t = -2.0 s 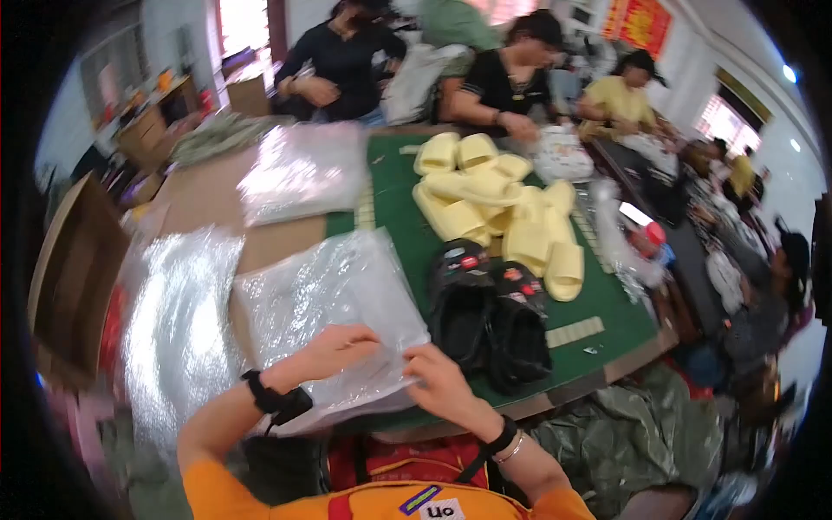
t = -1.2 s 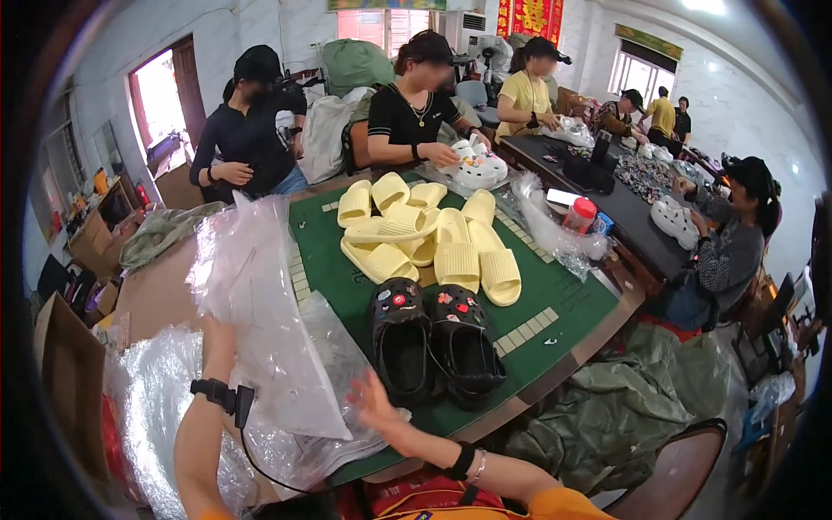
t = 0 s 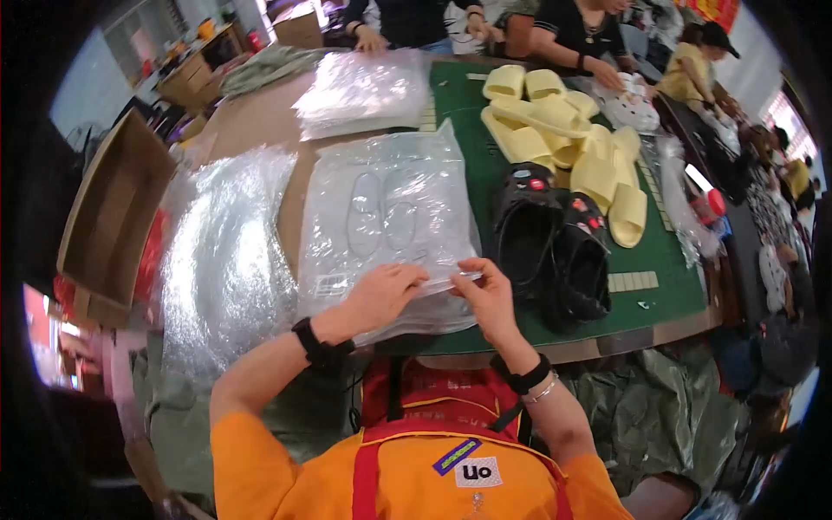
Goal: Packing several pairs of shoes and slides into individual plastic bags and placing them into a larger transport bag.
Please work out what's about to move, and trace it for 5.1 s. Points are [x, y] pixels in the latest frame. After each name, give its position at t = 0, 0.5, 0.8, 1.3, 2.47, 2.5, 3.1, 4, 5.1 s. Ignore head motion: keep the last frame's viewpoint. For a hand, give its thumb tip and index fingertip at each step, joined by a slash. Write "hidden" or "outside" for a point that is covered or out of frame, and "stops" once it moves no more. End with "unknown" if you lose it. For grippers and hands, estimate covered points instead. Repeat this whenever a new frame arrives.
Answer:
frosted plastic zip bag: [387, 214] [378, 231] [401, 220] [394, 221] [428, 208] [431, 217] [393, 194] [385, 208] [394, 184]
pair of black clogs with charms: [551, 243] [551, 243] [551, 243] [550, 249] [313, 243] [317, 261] [370, 332] [370, 290] [365, 290]
left hand: [419, 291]/[418, 279] [408, 301]/[425, 296] [396, 285]/[416, 274] [568, 253]/[542, 235] [297, 295]/[322, 279] [306, 307]/[329, 289] [327, 329]/[344, 299] [354, 298]/[343, 285] [307, 251]/[313, 239]
right hand: [453, 278]/[457, 265] [463, 292]/[460, 278] [461, 319]/[447, 306] [448, 325]/[441, 307] [467, 250]/[452, 226] [461, 248]/[447, 225] [463, 267]/[449, 235] [431, 317]/[412, 291] [383, 253]/[385, 251]

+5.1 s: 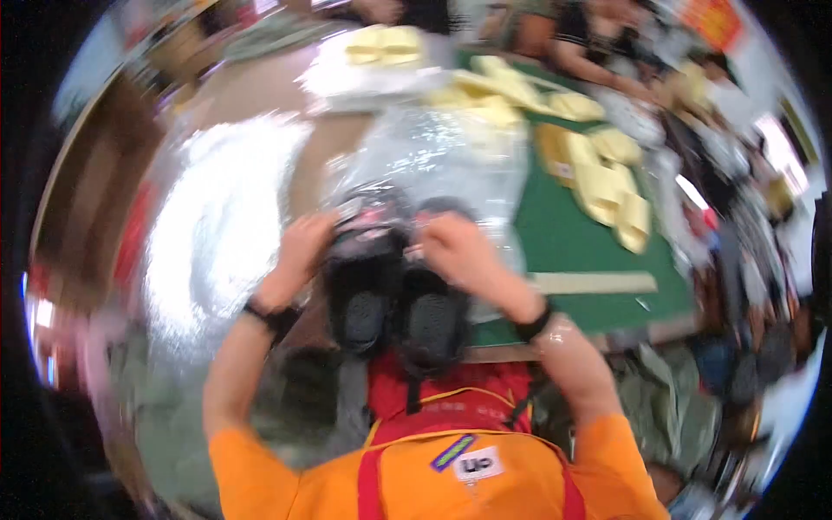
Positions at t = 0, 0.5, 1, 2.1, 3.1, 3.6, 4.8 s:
frosted plastic zip bag: [435, 169] [462, 196] [474, 195] [487, 190] [473, 197] [440, 216] [465, 203]
pair of black clogs with charms: [397, 279] [423, 267] [451, 246] [455, 239] [426, 250] [470, 163] [473, 136]
left hand: [327, 234]/[334, 221] [343, 226]/[345, 206] [370, 200]/[366, 181] [330, 191]/[334, 180] [332, 148]/[337, 138] [345, 121]/[349, 111] [370, 89]/[376, 87]
right hand: [425, 241]/[424, 239] [391, 243]/[397, 242] [396, 252]/[394, 240] [402, 248]/[415, 225] [494, 286]/[505, 258] [557, 197]/[547, 207] [562, 166]/[555, 160]

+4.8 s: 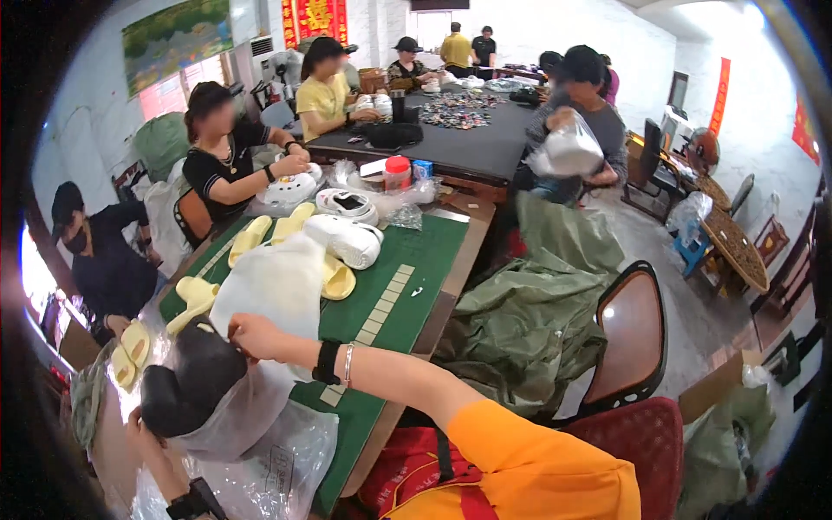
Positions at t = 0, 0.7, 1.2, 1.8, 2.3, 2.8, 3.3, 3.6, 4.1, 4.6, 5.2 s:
frosted plastic zip bag: [241, 416] [232, 399] [232, 392] [238, 404] [235, 405] [229, 406] [202, 391] [148, 367] [146, 366] [250, 471] [259, 479]
pair of black clogs with charms: [195, 380] [196, 357] [204, 347] [206, 356] [201, 355] [191, 359] [184, 373] [168, 391] [157, 384] [234, 457] [242, 462]
left hand: [142, 412]/[143, 406] [141, 388]/[142, 377] [143, 373]/[148, 368] [148, 386]/[151, 377] [148, 393]/[150, 374] [145, 397]/[151, 381] [117, 398]/[120, 387] [66, 382]/[69, 372] [66, 379]/[66, 366] outside outside
right hand: [236, 335]/[231, 335] [244, 322]/[238, 308] [251, 302]/[234, 294] [261, 324]/[253, 319] [244, 316]/[238, 322] [239, 340]/[227, 321] [214, 295]/[199, 294] [170, 232]/[154, 227] [155, 245]/[143, 244] [349, 466]/[341, 465] [339, 465]/[353, 471]

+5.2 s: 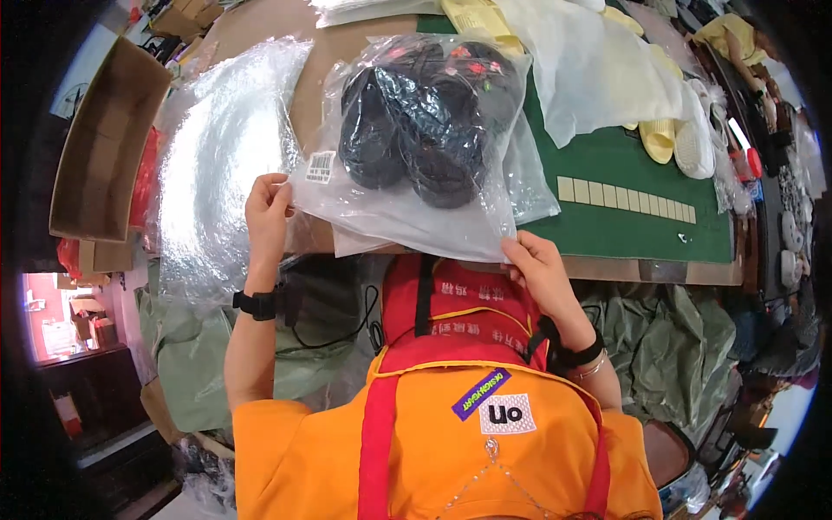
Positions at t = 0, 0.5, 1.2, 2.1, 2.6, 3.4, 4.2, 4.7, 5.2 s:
frosted plastic zip bag: [413, 149] [409, 140] [403, 137] [424, 143] [446, 112] [444, 111] [356, 46] [290, 11] [256, 19]
pair of black clogs with charms: [422, 120] [419, 112] [418, 114] [431, 122] [462, 114] [456, 98] [343, 29] outside [250, 13]
left hand: [286, 186]/[287, 180] [478, 277]/[482, 250] [491, 270]/[489, 268] [301, 211]/[297, 205] [364, 149]/[355, 134] [358, 152]/[376, 149] [290, 105]/[312, 97] [254, 43]/[276, 41] [305, 11]/[295, 13]
right hand: [505, 241]/[499, 258] [502, 242]/[493, 261] [505, 247]/[503, 268] [553, 231]/[555, 249] [492, 180]/[511, 149] [484, 180]/[513, 133] [560, 221]/[571, 196] [559, 235]/[551, 218] [556, 237]/[549, 219]

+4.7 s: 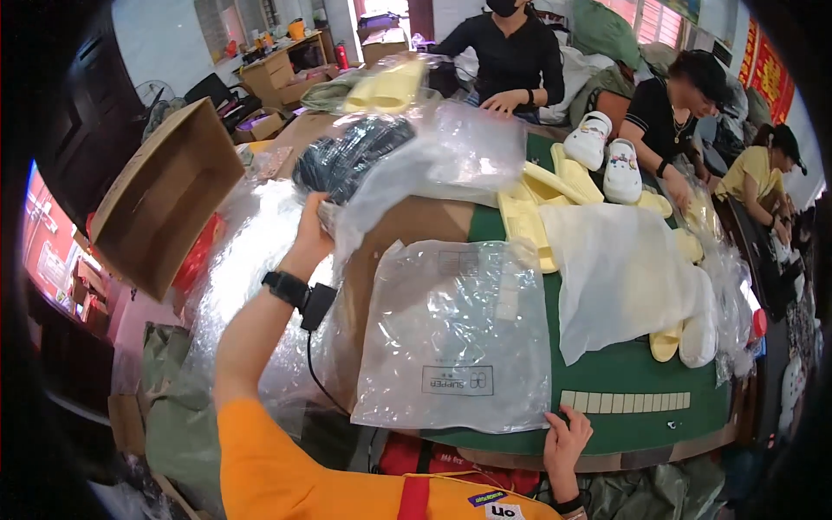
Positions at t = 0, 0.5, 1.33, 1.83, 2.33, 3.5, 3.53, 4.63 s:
frosted plastic zip bag: [364, 169] [331, 148] stops
pair of black clogs with charms: [351, 156] [322, 148] stops
pair of yellow slides in a clear bag: [387, 87] [387, 87] [387, 87] [387, 87] [277, 239] [455, 382] [453, 383] [480, 355]
clear plastic bag: [254, 273] [254, 273] [254, 273] [254, 273] [254, 273] [254, 273] [254, 273] [283, 306]
left hand: [326, 192]/[345, 197] [376, 160]/[367, 157] [362, 228]/[363, 228] [363, 224]/[349, 186] [333, 205]/[333, 201] [360, 375]/[368, 365] [357, 369]/[372, 360] [291, 264]/[290, 268]
right hand: [554, 431]/[550, 417] [552, 433]/[548, 419] [560, 423]/[558, 414] [559, 420]/[556, 411] [554, 424]/[553, 414] [526, 429]/[535, 408] [525, 428]/[533, 407] [506, 404]/[509, 378]

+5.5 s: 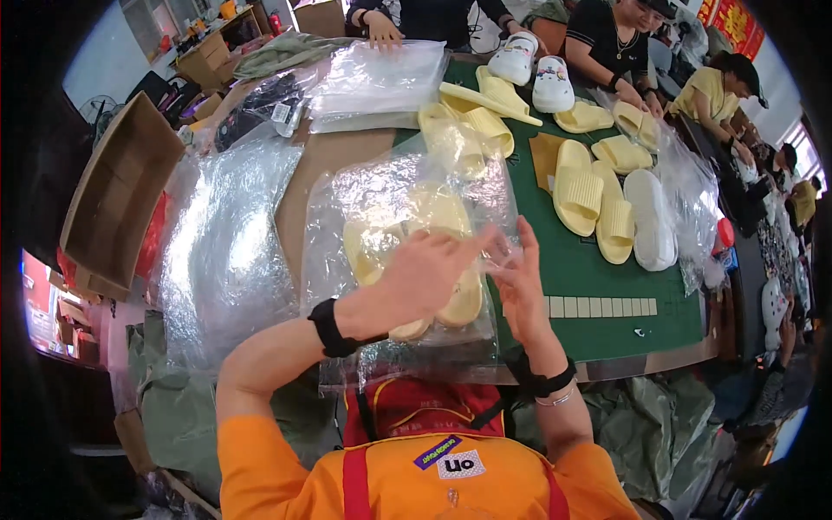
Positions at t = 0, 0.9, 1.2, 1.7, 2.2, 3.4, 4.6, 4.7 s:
clear plastic bag: [422, 227] [458, 214] [492, 244] [549, 287] [556, 273] [559, 276] [525, 260] [509, 252]
pair of yellow slides: [465, 135] [465, 135] [465, 135] [468, 144] [471, 119] [379, 229] [311, 199] [303, 229]
left hand: [456, 272]/[488, 228] [484, 224]/[506, 183] [505, 259]/[527, 247] [473, 135]/[462, 118] [467, 102]/[464, 101] [355, 227]/[358, 211] [302, 230]/[302, 206] [296, 257]/[301, 230]
right hand: [500, 269]/[523, 221] [533, 258]/[521, 244] [567, 301]/[560, 287] [620, 335]/[626, 329] [592, 324]/[605, 293] [597, 310]/[619, 273] [526, 302]/[526, 272] [509, 297]/[507, 264]

